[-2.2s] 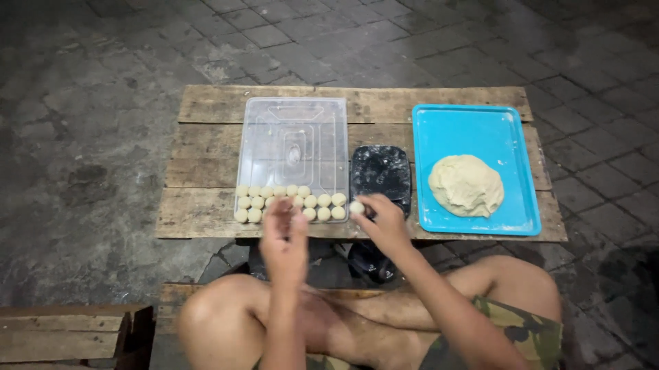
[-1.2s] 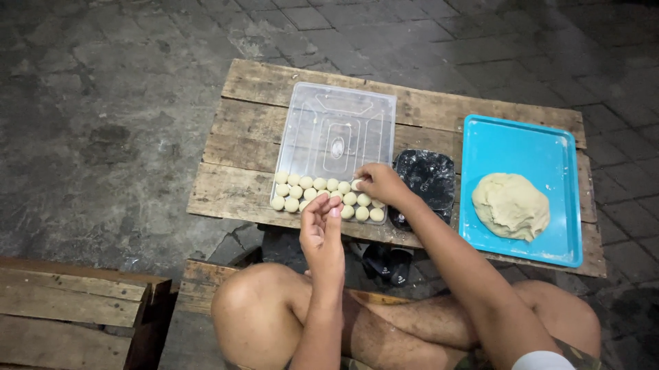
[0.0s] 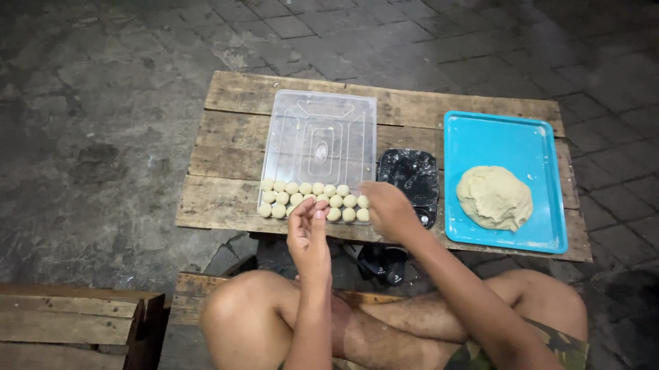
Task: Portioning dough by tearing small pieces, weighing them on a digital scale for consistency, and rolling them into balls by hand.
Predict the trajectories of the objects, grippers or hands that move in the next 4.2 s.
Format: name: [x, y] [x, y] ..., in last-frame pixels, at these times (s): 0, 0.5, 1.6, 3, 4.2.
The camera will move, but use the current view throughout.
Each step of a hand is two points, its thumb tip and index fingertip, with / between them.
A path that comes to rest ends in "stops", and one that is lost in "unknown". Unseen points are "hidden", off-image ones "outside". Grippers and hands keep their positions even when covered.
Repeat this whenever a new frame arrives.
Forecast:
small lump of dough: hidden hidden hidden [544, 217] [419, 186]
left hand: [321, 211]/[313, 198] [445, 267]/[441, 244] [463, 274]/[483, 238] [472, 272]/[488, 236] [445, 312]/[461, 282]
right hand: [373, 205]/[363, 190] [511, 228]/[524, 211] [505, 222]/[513, 213] [539, 216]/[543, 213] [452, 175]/[457, 160]

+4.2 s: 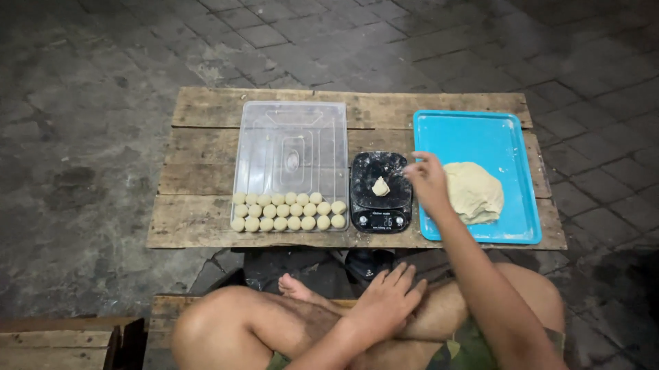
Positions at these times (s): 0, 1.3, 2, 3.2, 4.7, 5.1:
left hand: [409, 312]/[422, 281] [417, 321]/[428, 312] [405, 314]/[413, 299] [401, 306]/[399, 304] [399, 316]/[388, 298] [401, 314]/[392, 294]
right hand: [411, 173]/[415, 157] [470, 201]/[483, 188] [498, 192]/[499, 189] [424, 183]/[423, 171] [411, 204]/[409, 185] [373, 194]/[370, 180]

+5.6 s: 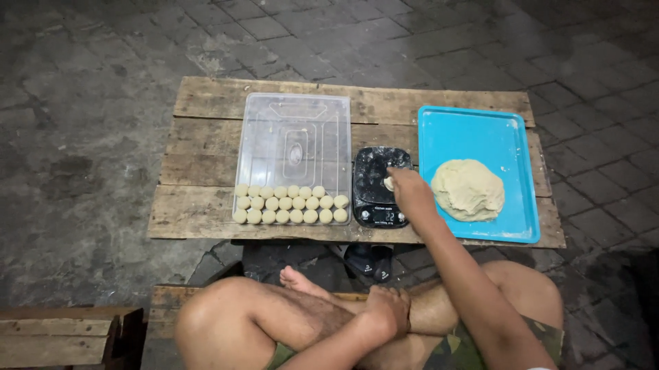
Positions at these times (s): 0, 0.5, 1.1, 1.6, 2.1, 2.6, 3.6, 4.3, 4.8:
right hand: [392, 183]/[389, 171] [422, 174]/[421, 165] [490, 209]/[501, 196] [491, 212]/[503, 205] [494, 214]/[499, 214] [499, 215]/[503, 218] [399, 187]/[399, 183] [432, 184]/[427, 173] [420, 187]/[416, 178]

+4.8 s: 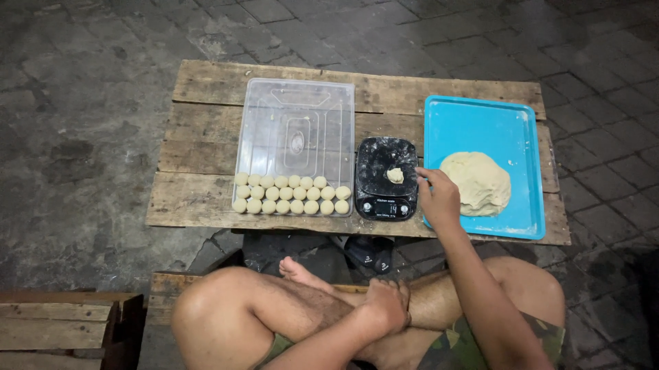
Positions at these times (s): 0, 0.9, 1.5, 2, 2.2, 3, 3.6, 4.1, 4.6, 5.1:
left hand: [406, 307]/[397, 281] [406, 306]/[398, 282] [407, 309]/[399, 281] [408, 307]/[401, 280] [407, 307]/[398, 280] [406, 307]/[399, 284] [301, 179]/[301, 159] [308, 194]/[304, 176] stops
right hand: [422, 181]/[418, 172] [398, 182]/[399, 166] [396, 183]/[401, 168] [435, 176]/[436, 160] [457, 183]/[457, 172] [485, 200]/[493, 185] [483, 205]/[486, 205] [484, 202]/[489, 201] [404, 184]/[400, 180] [413, 177]/[410, 170]

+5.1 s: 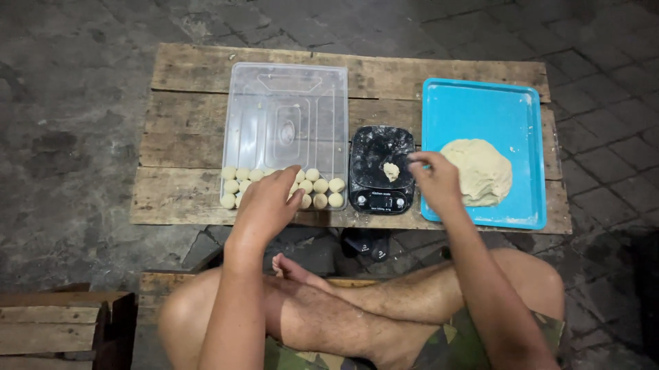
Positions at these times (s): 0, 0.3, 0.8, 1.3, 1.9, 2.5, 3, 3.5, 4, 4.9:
left hand: [300, 192]/[298, 167] [301, 193]/[298, 169] [302, 197]/[297, 174] [304, 199]/[300, 176] [306, 202]/[301, 178] [310, 204]/[305, 180] [308, 199]/[304, 177] [306, 202]/[303, 177] stops
right hand: [416, 168]/[412, 160] [452, 204]/[453, 197] [432, 211]/[430, 206] [455, 187]/[459, 195] [485, 183]/[494, 177] [434, 176]/[435, 169] [405, 169]/[407, 168] [499, 191]/[496, 179] [481, 185]/[491, 177] [429, 178]/[424, 176]

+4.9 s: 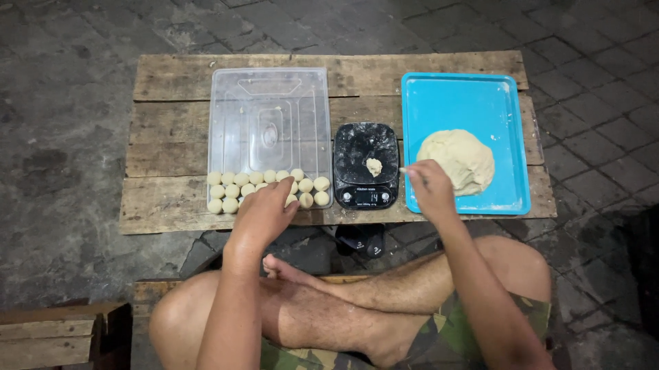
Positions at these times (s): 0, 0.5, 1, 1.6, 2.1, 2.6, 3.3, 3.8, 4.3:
small lump of dough: [374, 166] [374, 166] [374, 166] [374, 166] [376, 167] [392, 143] hidden hidden hidden
left hand: [294, 204]/[289, 181] [294, 203]/[290, 179] [294, 204]/[289, 179] [294, 202]/[289, 178] [293, 203]/[290, 178] [310, 194]/[305, 176] [373, 292]/[383, 244] [361, 258]/[382, 238] [333, 253]/[375, 230]
right hand: [412, 171]/[407, 169] [386, 161]/[392, 160] [424, 172]/[426, 171] [418, 166]/[413, 182] [374, 180]/[377, 151] [390, 150]/[398, 137] [387, 286]/[395, 226] [371, 294]/[377, 235] [355, 326]/[353, 265]

